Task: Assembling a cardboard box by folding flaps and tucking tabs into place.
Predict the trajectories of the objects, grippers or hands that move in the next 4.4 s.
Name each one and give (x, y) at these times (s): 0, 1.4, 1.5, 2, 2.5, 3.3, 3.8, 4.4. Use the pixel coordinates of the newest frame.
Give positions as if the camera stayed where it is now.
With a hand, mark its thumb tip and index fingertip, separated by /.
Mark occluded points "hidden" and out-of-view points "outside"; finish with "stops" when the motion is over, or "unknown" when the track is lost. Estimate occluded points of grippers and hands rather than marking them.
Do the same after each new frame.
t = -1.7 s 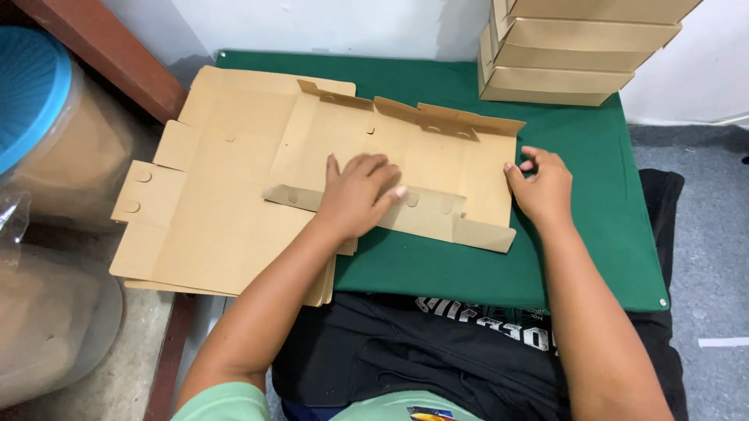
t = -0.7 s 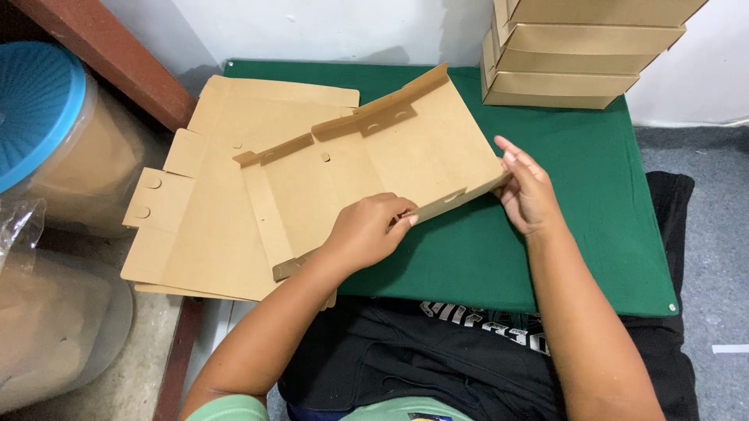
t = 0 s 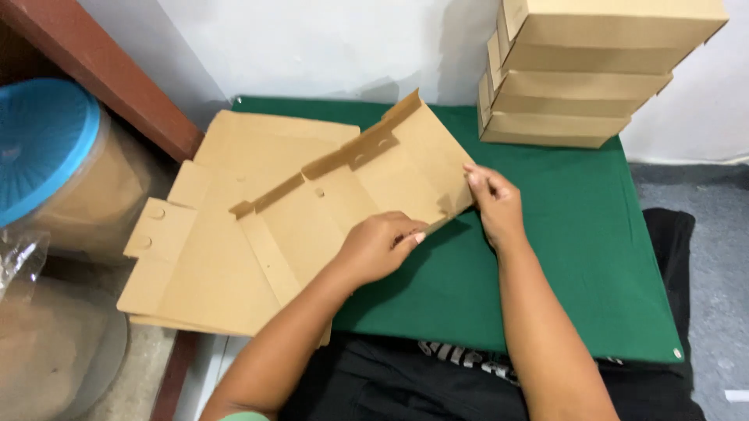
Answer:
brown cardboard box with hinged lid: (349, 201) (352, 198) (352, 199) (352, 197) (343, 208) (355, 240) (358, 238) (346, 231)
left hand: (420, 238)/(427, 230) (371, 161)/(358, 143) (372, 161)/(359, 145) (375, 159)/(355, 142) (388, 168)/(376, 140) (430, 280)/(427, 202) (431, 246)/(412, 188) (415, 227)/(408, 189)
right hand: (472, 175)/(468, 165) (486, 185)/(477, 171) (487, 188)/(477, 176) (475, 188)/(466, 180) (474, 212)/(468, 210) (481, 194)/(473, 177) (487, 191)/(482, 180) (451, 208)/(451, 175)

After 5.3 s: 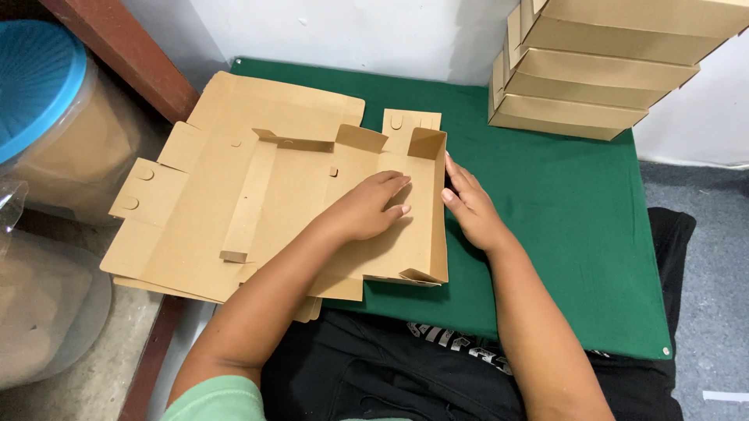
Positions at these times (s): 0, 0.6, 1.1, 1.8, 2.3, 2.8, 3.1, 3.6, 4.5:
brown cardboard box with hinged lid: (337, 205) (339, 204) (336, 202) (335, 199) (326, 178) (341, 183) (340, 184) (347, 180) (343, 178)
left hand: (404, 209)/(406, 181) (366, 146)/(356, 109) (428, 210)/(422, 189) (422, 289)/(427, 255) (443, 178)/(441, 155) (463, 163)/(458, 140) (462, 166)/(460, 144) (456, 172)/(453, 142) (448, 172)/(454, 172)
right hand: (444, 192)/(444, 155) (449, 190)/(451, 145) (441, 194)/(446, 153) (459, 184)/(454, 149) (449, 186)/(458, 153) (455, 178)/(466, 155) (467, 174)/(470, 168) (474, 170)/(478, 176) (471, 171)/(465, 190)

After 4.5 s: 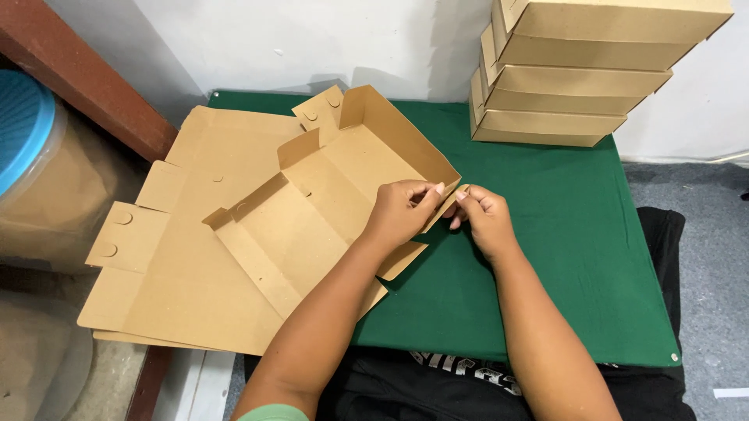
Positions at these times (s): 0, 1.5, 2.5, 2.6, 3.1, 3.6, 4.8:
brown cardboard box with hinged lid: (328, 208) (325, 208) (327, 208) (327, 208) (328, 208) (336, 203) (369, 210)
left hand: (434, 194)/(441, 193) (431, 185)/(431, 181) (434, 190)/(439, 186) (432, 188)/(440, 186) (447, 201)/(446, 186) (427, 155)/(434, 139) (456, 239)/(433, 199)
right hand: (457, 191)/(454, 210) (454, 192)/(451, 202) (454, 189)/(452, 196) (457, 190)/(456, 193) (455, 187)/(451, 191) (463, 196)/(454, 167) (455, 190)/(454, 172)

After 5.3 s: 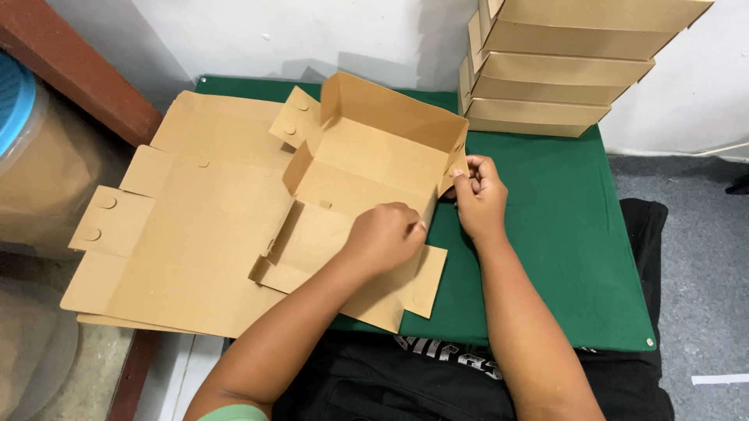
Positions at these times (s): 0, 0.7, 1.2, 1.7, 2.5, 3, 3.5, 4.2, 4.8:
brown cardboard box with hinged lid: (357, 205) (347, 190) (344, 189) (340, 188) (337, 188) (341, 186) (338, 183) (336, 180) (368, 203)
left hand: (420, 228)/(416, 234) (411, 175)/(414, 182) (404, 180)/(406, 184) (403, 185)/(408, 179) (398, 186)/(404, 178) (406, 191)/(415, 181) (404, 203)/(411, 184) (407, 202)/(413, 186) (393, 177)/(386, 143)
right hand: (460, 173)/(462, 165) (432, 182)/(436, 191) (426, 190)/(434, 197) (422, 194)/(426, 196) (421, 195)/(419, 194) (417, 197)/(419, 197) (419, 194)/(419, 196) (429, 186)/(424, 188) (436, 180)/(448, 142)

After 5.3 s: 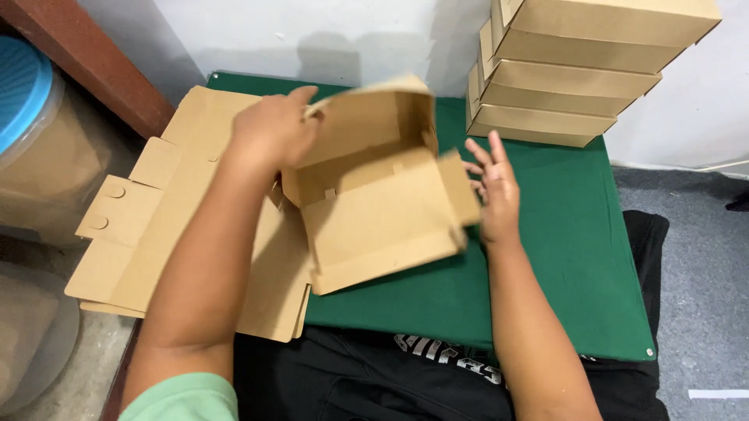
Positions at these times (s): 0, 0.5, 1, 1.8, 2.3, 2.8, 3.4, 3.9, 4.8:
brown cardboard box with hinged lid: (369, 181) (334, 86) (363, 132) (404, 121) (404, 123) (399, 121) (399, 114) (376, 103) (380, 117)
left hand: (308, 122)/(311, 93) (285, 136)/(281, 121) (349, 194)/(325, 136) (413, 200)/(412, 202) (416, 206)/(406, 205) (403, 187)/(400, 201) (401, 168)/(413, 166) (414, 176)/(421, 156) (447, 208)/(455, 165)
right hand: (493, 167)/(496, 136) (466, 177)/(456, 155) (432, 197)/(433, 165) (461, 176)/(468, 151) (469, 163)/(454, 168) (426, 192)/(427, 187) (451, 194)/(429, 181) (476, 202)/(450, 185) (431, 195)/(418, 187)

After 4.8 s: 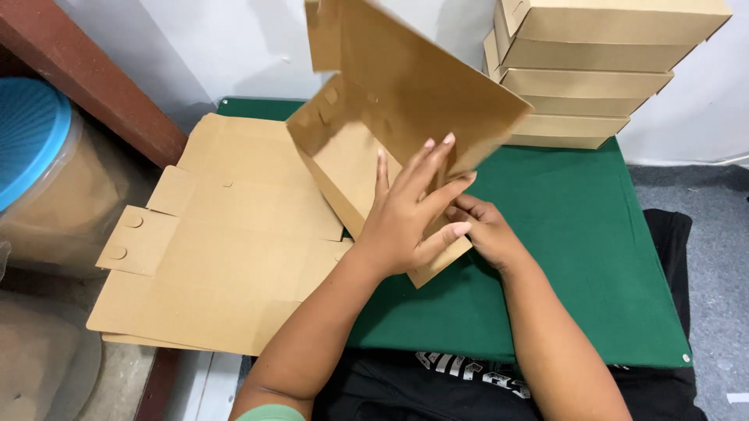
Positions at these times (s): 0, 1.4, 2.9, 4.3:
brown cardboard box with hinged lid: (392, 134) (407, 196) (400, 206) (371, 122)
left hand: (468, 223)/(473, 179) (380, 207)/(363, 140) (371, 203)/(375, 177) (413, 174)/(409, 173)
right hand: (447, 208)/(433, 201) (486, 140)/(475, 144) (456, 189)/(448, 185) (434, 185)/(443, 143)

